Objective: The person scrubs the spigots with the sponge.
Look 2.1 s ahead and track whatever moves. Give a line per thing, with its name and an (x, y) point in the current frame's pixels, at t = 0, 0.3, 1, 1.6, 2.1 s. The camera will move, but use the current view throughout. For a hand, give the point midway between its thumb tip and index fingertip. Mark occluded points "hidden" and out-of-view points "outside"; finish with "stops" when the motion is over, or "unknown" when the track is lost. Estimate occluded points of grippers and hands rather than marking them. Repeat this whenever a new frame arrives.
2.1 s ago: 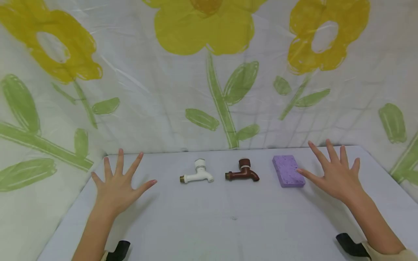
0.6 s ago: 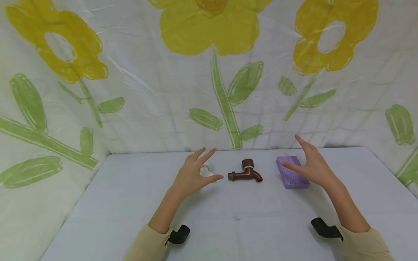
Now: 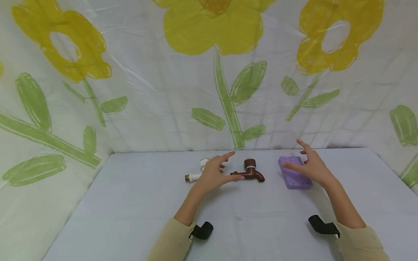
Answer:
left hand: (235, 165) (238, 165) (244, 174) stops
right hand: (289, 151) (287, 157) (286, 166) stops

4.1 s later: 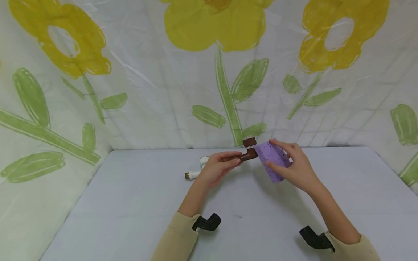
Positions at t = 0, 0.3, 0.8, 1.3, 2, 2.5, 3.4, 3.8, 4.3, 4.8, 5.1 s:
brown spigot: (250, 153) (250, 153) (250, 153) (249, 153) (251, 154) (250, 142) (253, 140) (254, 156) (256, 159) (254, 156) (253, 139)
purple sponge: (273, 159) (272, 159) (273, 158) (269, 156) (269, 156) (261, 160) (260, 161) (272, 153) (273, 153) (272, 154) (262, 160)
left hand: (237, 158) (236, 158) (236, 158) (239, 157) (241, 158) (240, 158) (240, 157) (242, 161) (244, 163) (243, 161) (242, 157)
right hand: (266, 153) (264, 154) (264, 154) (260, 154) (260, 154) (253, 159) (253, 159) (266, 149) (266, 148) (266, 148) (256, 156)

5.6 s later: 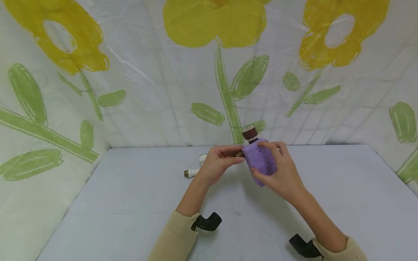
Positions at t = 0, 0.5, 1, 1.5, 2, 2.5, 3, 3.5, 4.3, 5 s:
brown spigot: (251, 136) (244, 144) (243, 151) (240, 147) (239, 148) (241, 150) (240, 151) (238, 154) stops
purple sponge: (259, 160) (259, 165) (260, 170) (256, 169) (256, 170) (260, 170) (261, 167) (263, 164) (271, 158) (275, 155)
left hand: (240, 153) (233, 141) stops
right hand: (253, 157) (252, 163) (253, 167) (248, 164) (247, 167) (249, 168) (252, 164) (255, 161) (265, 150) (271, 142)

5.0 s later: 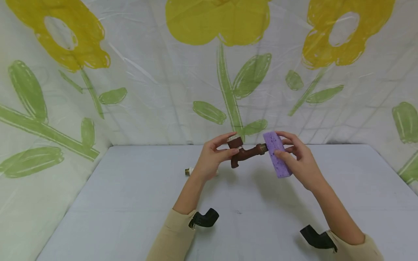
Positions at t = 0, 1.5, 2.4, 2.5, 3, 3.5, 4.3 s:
brown spigot: (242, 154) (244, 156) (243, 156) (243, 155) (245, 157) (241, 157) (240, 145)
purple sponge: (277, 154) (277, 154) (273, 154) (272, 155) (269, 155) (264, 159) (258, 162)
right hand: (273, 141) (269, 148) (266, 151) (266, 152) (261, 154) (255, 157) (252, 160)

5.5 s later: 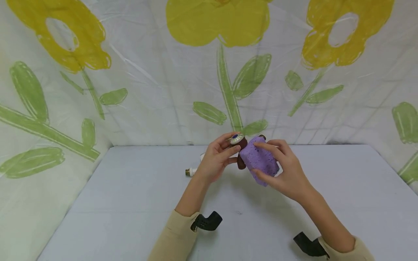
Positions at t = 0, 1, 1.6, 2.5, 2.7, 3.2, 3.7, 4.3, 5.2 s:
brown spigot: (241, 146) (243, 149) (244, 153) (242, 155) (240, 155) (239, 155) (240, 154) (244, 156) (250, 153)
purple sponge: (259, 160) (264, 162) (266, 161) (266, 161) (264, 164) (263, 163) (269, 162) (272, 166) (270, 152)
right hand: (254, 160) (256, 157) (258, 156) (258, 157) (256, 161) (255, 164) (260, 161) (264, 155) (271, 147)

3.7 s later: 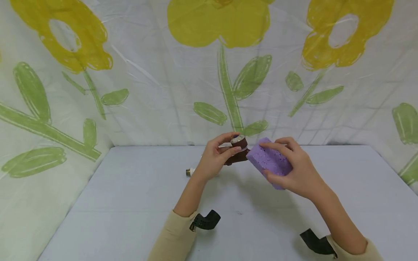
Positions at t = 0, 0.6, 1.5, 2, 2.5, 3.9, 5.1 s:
brown spigot: (240, 154) (244, 157) (250, 153) (249, 152) (249, 154) (245, 148) (247, 148)
purple sponge: (269, 162) (272, 166) (270, 152) (266, 155) (268, 155) (256, 166) (257, 164)
right hand: (260, 161) (264, 155) (271, 148) (268, 150) (271, 149) (256, 161) (258, 160)

